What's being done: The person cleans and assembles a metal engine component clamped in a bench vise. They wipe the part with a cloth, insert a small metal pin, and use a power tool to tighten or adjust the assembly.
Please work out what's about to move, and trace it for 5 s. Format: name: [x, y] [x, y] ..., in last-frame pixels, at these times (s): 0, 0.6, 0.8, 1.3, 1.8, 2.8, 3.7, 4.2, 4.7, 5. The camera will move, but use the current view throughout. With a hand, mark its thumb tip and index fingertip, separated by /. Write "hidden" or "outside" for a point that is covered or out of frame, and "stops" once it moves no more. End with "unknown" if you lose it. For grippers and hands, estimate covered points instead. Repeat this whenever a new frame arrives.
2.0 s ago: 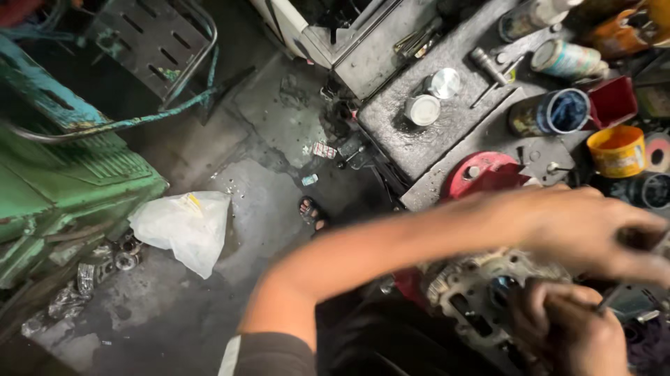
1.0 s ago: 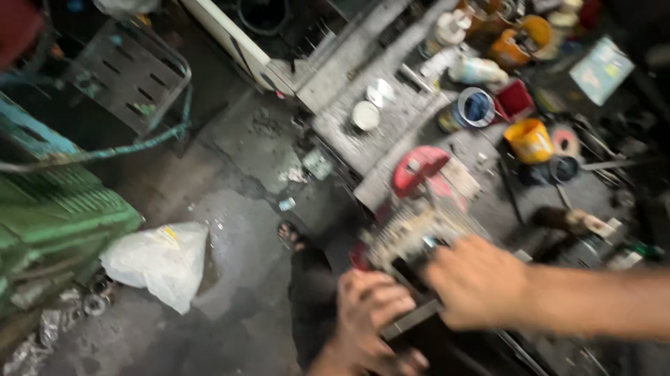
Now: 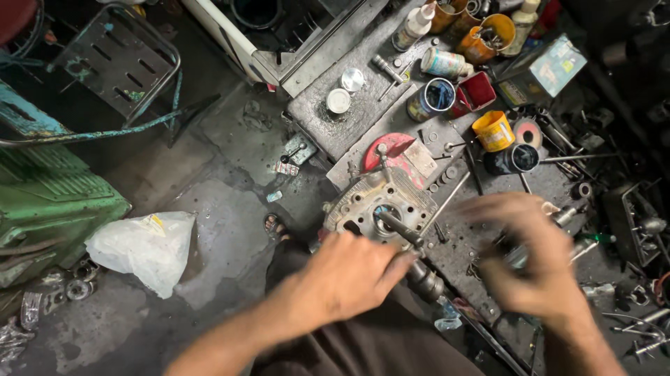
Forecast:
metal T-handle tool: [406, 234] [409, 235] [455, 221] [420, 233] [375, 259] [403, 231] [462, 212] [447, 225] stops
purple cloth: [557, 299] [557, 299] [557, 299] [557, 299] [557, 299] [557, 299] [557, 299] [589, 325] [564, 327] [592, 347]
left hand: [408, 263]/[388, 262] [368, 307]/[372, 258] [504, 200]/[506, 165] [429, 230]/[381, 226] [367, 314]/[343, 256] [416, 139]/[426, 123] [284, 224]/[279, 215] [264, 230]/[256, 218] [234, 180]/[218, 170] [273, 183]/[265, 176]
right hand: [489, 249]/[470, 217] [420, 287]/[412, 265] [436, 224]/[446, 236] [515, 232]/[497, 204] [404, 270]/[386, 243] [473, 281]/[440, 218] [447, 232]/[449, 228] [547, 282]/[560, 272] [589, 339]/[585, 340] [590, 367]/[582, 359]

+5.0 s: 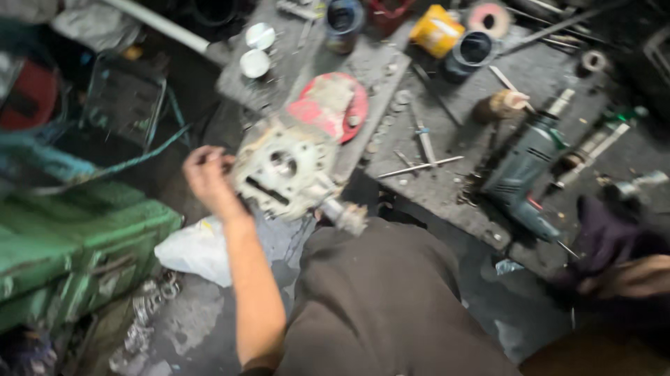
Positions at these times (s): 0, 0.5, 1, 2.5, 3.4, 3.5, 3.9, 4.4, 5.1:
purple cloth: [612, 242] [267, 174] [296, 163] [354, 271] [310, 158] [293, 155] [357, 150] [342, 186] [389, 178]
small metal engine valve: hidden hidden hidden [359, 92] [359, 92] [359, 92] [359, 92] [359, 92] [376, 111]
left hand: [214, 153]/[208, 149] [249, 201]/[243, 195] [228, 201]/[225, 193] [346, 301]/[338, 265] [291, 245]/[277, 228] [292, 244]/[276, 226] [256, 253]/[237, 236] [257, 240]/[243, 222] [236, 222]/[226, 208]
right hand: [611, 266]/[605, 260] [314, 188]/[306, 176] [327, 187]/[329, 166] [389, 297]/[374, 273] [339, 190]/[325, 163] [326, 187]/[299, 164] [338, 152]/[332, 106] [358, 194]/[327, 168] [415, 62]/[423, 58]

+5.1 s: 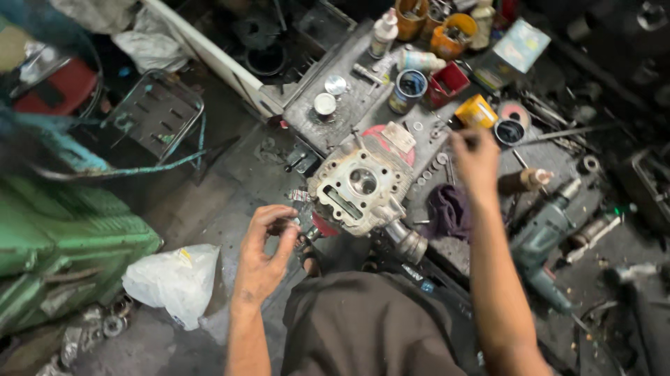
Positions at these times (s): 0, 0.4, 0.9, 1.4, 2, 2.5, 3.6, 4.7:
purple cloth: [449, 212] [449, 212] [449, 212] [455, 210] [476, 224] [472, 221] [457, 182] [457, 182]
small metal engine valve: [439, 160] [445, 169] [410, 231] [418, 209] [478, 227] [468, 224] [375, 163] [366, 182]
left hand: [292, 232]/[289, 216] [296, 191]/[293, 182] [385, 244]/[384, 245] [402, 238]/[402, 236] [474, 266]/[483, 266] [471, 285]/[486, 271] [311, 236]/[292, 230] [326, 165]/[325, 150]
right hand: [455, 136]/[461, 135] [447, 178]/[454, 147] [429, 221]/[424, 213] [438, 227]/[457, 214] [474, 237]/[485, 240] [478, 228]/[490, 227] [377, 164]/[398, 164] [377, 196]/[367, 180]

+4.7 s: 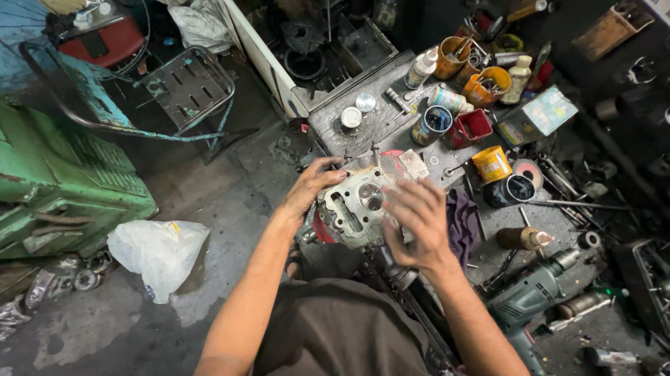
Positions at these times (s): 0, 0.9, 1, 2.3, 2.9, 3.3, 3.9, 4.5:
right hand: [381, 218]/[375, 200] [386, 223]/[374, 196] [387, 222]/[377, 196] [379, 224]/[371, 194] [374, 225]/[372, 185] [391, 212]/[393, 174] [406, 230]/[408, 175] [383, 217]/[384, 182]

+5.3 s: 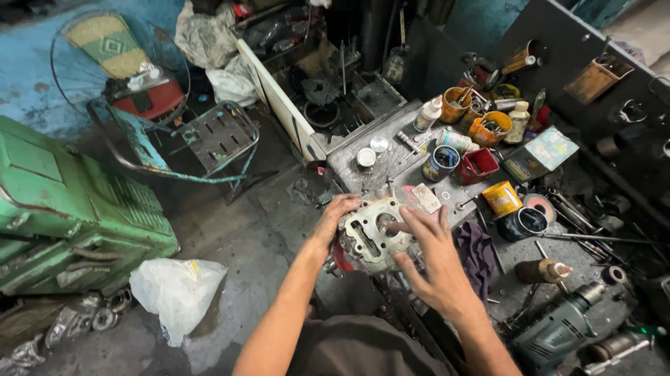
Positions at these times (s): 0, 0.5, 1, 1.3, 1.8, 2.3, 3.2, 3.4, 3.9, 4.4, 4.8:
right hand: [384, 260]/[392, 210] [380, 282]/[386, 224] [399, 262]/[400, 217] [402, 243]/[396, 209] [535, 238]/[442, 200] [463, 236]/[393, 197] [413, 219]/[378, 189] [453, 206]/[411, 169] [471, 209]/[420, 190] [457, 227]/[415, 196] [424, 231]/[403, 181]

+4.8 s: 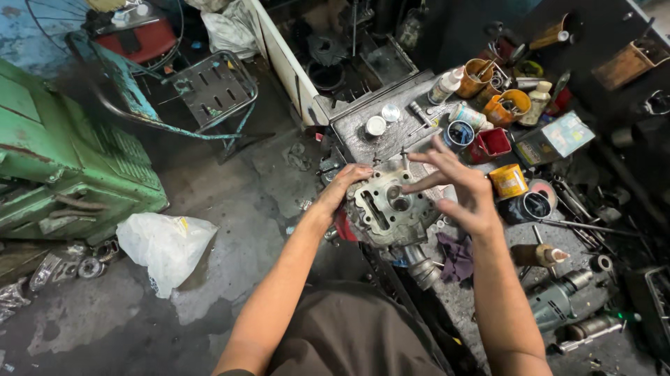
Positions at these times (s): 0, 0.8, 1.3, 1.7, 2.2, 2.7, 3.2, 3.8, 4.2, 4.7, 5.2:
right hand: [442, 207]/[426, 153] [413, 193]/[404, 151] [423, 195]/[403, 158] [415, 198]/[392, 171] [407, 211]/[383, 185] [423, 206]/[398, 172] [432, 210]/[404, 178] [463, 197]/[441, 143] [485, 192]/[459, 135] [445, 203]/[421, 143] [421, 208]/[424, 147]

